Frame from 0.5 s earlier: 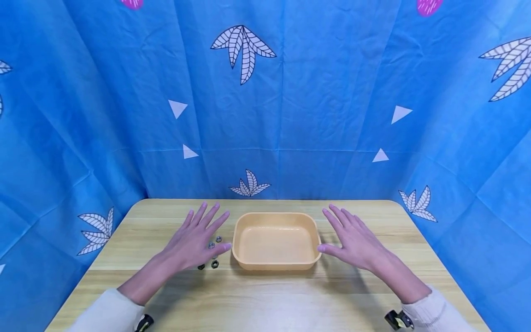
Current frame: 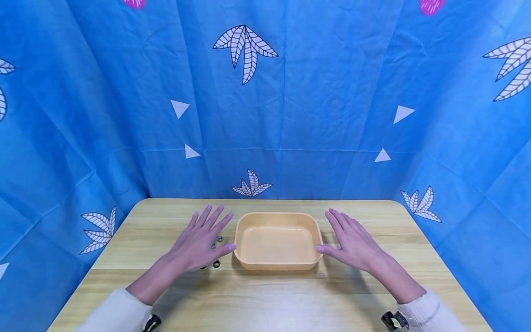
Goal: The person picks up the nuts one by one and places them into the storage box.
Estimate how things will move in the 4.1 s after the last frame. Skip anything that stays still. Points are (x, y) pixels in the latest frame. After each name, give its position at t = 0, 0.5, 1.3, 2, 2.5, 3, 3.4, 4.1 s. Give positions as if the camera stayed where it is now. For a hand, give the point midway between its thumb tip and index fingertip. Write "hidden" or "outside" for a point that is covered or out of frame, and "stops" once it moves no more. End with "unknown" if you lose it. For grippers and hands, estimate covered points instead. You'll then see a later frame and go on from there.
right hand: (320, 229) (322, 230) (323, 232) (317, 233) (317, 237) (318, 241) stops

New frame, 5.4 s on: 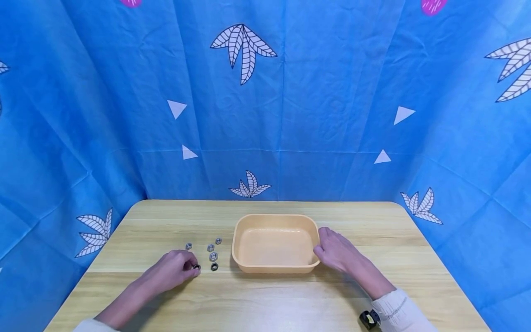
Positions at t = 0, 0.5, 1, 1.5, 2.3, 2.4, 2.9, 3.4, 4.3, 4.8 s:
black hex nut: (197, 267) (197, 267) (196, 265) (196, 259) (203, 249) (205, 249) (210, 241) (224, 236) (244, 236) (254, 240)
left hand: (194, 271) (193, 272) (193, 269) (192, 263) (199, 253) (200, 253) (206, 243) (219, 239) (240, 240) (251, 243)

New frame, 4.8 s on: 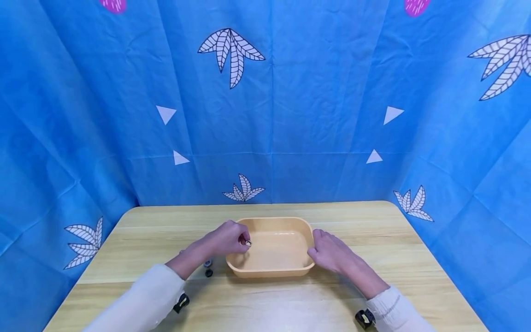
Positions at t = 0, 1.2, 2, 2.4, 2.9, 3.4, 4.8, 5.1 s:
black hex nut: (248, 243) (256, 250) stops
left hand: (245, 247) (250, 253) (253, 253) (250, 252) (249, 250) (248, 244) (218, 244) (213, 245)

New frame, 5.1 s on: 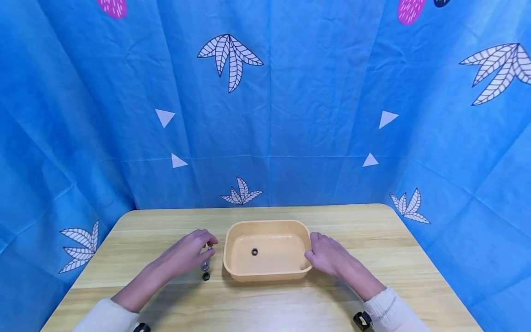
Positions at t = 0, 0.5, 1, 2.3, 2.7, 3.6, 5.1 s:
silver hex nut: (205, 267) (205, 267) (205, 267) (205, 267) (205, 267) (205, 266) (213, 246)
left hand: (211, 248) (206, 253) (206, 256) (209, 269) (204, 267) (202, 271) (210, 249)

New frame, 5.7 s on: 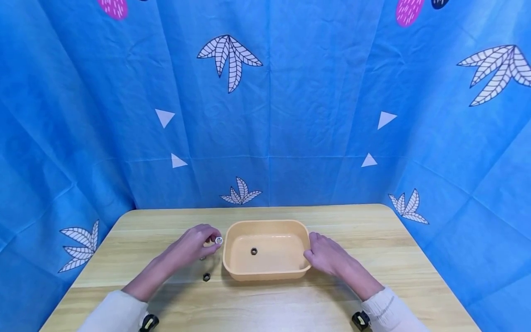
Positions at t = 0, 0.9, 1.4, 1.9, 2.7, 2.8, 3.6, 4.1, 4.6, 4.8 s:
silver hex nut: (219, 241) (243, 249) (252, 260) (254, 265) stops
left hand: (216, 243) (241, 252) (249, 267) (250, 270) (246, 270) (248, 267) (222, 254) (213, 261) (207, 278) (206, 282)

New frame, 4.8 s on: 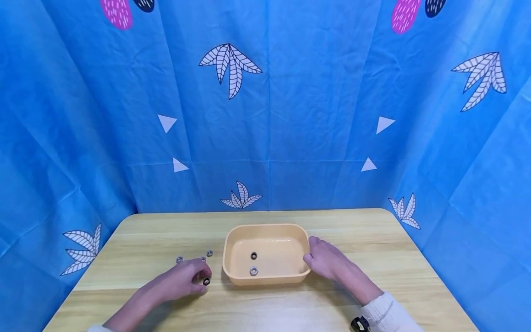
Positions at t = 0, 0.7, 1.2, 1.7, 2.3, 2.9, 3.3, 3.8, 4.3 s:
black hex nut: (207, 281) (207, 281) (207, 280) (207, 276) (211, 266) (218, 254) (221, 247) (232, 243) (243, 245)
left hand: (205, 285) (205, 285) (205, 284) (205, 280) (208, 269) (214, 256) (219, 250) (229, 247) (241, 249)

